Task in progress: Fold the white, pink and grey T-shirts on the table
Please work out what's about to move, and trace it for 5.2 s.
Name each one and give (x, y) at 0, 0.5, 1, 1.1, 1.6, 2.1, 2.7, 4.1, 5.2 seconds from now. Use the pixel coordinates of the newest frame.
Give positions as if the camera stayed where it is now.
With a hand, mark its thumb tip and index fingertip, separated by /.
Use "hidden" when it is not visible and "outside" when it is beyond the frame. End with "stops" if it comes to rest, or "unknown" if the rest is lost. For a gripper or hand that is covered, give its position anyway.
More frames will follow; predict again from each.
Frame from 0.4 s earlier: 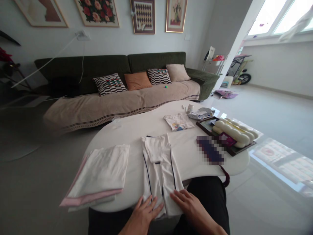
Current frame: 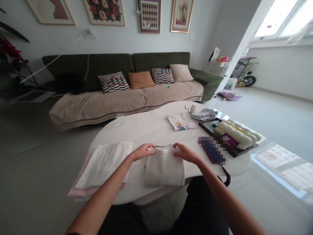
white T-shirt with navy trim: (164, 167) (162, 162) (161, 162) (160, 165) (165, 183) (161, 143) (164, 156) (170, 161) (183, 114)
left hand: (153, 156)/(155, 152) (147, 149)/(146, 144) (154, 153)/(153, 146) (154, 156)/(153, 148) (149, 165)/(147, 160) (146, 143)/(146, 134) (150, 151)/(152, 145) (151, 168)/(149, 165) (177, 124)/(171, 122)
right hand: (176, 156)/(172, 151) (172, 147)/(170, 139) (163, 157)/(162, 148) (163, 160)/(162, 150) (174, 160)/(171, 152) (177, 140)/(173, 133) (150, 180)/(146, 170) (176, 181)/(180, 180) unknown

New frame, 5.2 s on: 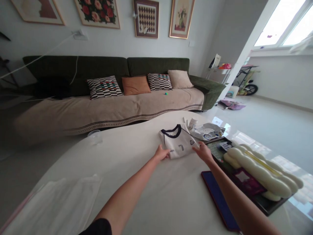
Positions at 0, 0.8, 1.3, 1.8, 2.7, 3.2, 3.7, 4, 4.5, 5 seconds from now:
white T-shirt with navy trim: (179, 142) (175, 153) stops
white T-shirt with pink print: (56, 209) (67, 221) (56, 226) outside hidden outside (82, 203) outside outside (131, 215)
left hand: (170, 149)/(164, 144) (56, 203)/(66, 189) (55, 198)/(60, 197) unknown

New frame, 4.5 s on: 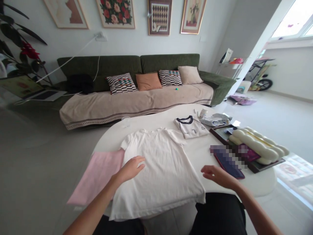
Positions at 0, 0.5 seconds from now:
left hand: (145, 166)/(147, 161) (151, 163)/(150, 153)
right hand: (205, 176)/(201, 174) (184, 139)/(185, 139)

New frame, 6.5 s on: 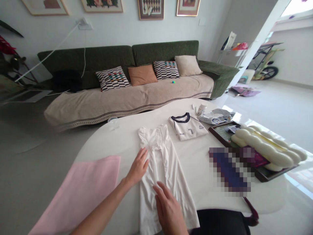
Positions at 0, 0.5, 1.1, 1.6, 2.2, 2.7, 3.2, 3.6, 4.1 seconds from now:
white T-shirt with pink print: (162, 176) (161, 177) (162, 178) (163, 182) (155, 188) (159, 168) (158, 168) (156, 182) (159, 190)
left hand: (150, 160)/(151, 149) (162, 188)/(155, 167) outside/(156, 213) outside/(155, 218) (131, 214)/(143, 212) (144, 147)/(145, 145) (158, 164)/(158, 153) (154, 181)/(153, 166) (139, 167)/(139, 162)
right hand: (159, 199)/(153, 190) (172, 191)/(174, 175) (196, 212)/(199, 205) (194, 222)/(195, 207) (192, 208)/(192, 206) (171, 145)/(171, 148) (159, 160)/(157, 151) (157, 177)/(154, 164) (147, 188)/(149, 174)

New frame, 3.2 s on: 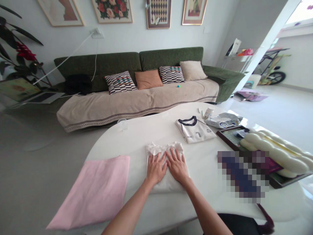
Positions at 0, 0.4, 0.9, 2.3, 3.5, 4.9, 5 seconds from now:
white T-shirt with pink print: (167, 168) (166, 183) (169, 192) (171, 186) (188, 183) (198, 133) (198, 133)
left hand: (167, 164)/(167, 154) (164, 181)/(163, 166) (149, 167)/(149, 162) (156, 192)/(155, 188) (167, 178)/(163, 172) (107, 175)/(109, 167) (98, 181)/(99, 172)
right hand: (168, 161)/(166, 152) (167, 177)/(164, 165) (158, 187)/(159, 174) (189, 188)/(192, 192) (202, 173)/(199, 173) (187, 140)/(186, 134) (178, 153)/(176, 147)

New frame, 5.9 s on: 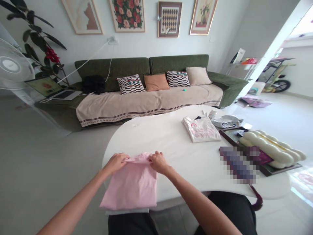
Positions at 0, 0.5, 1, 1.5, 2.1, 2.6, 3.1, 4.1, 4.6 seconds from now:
pink T-shirt: (132, 183) (140, 129) (175, 141) (175, 156) (174, 164) (172, 165) (170, 159) (173, 165) (172, 163)
grey T-shirt: (127, 211) (127, 211) (127, 211) (128, 183) (120, 161) stops
left hand: (126, 162)/(129, 162) (104, 109)/(98, 111) (132, 168)/(135, 168) (131, 169)/(127, 161) (152, 152)/(152, 143) (157, 140)/(157, 137) (161, 136)/(159, 129) (138, 137)/(137, 136) (137, 136)/(136, 135)
right hand: (153, 164)/(149, 163) (181, 101)/(180, 105) (230, 151)/(223, 149) (170, 181)/(169, 168) (169, 184)/(169, 170) (178, 171)/(179, 161) (174, 145)/(175, 138) (140, 202)/(139, 192) (145, 197)/(143, 193)

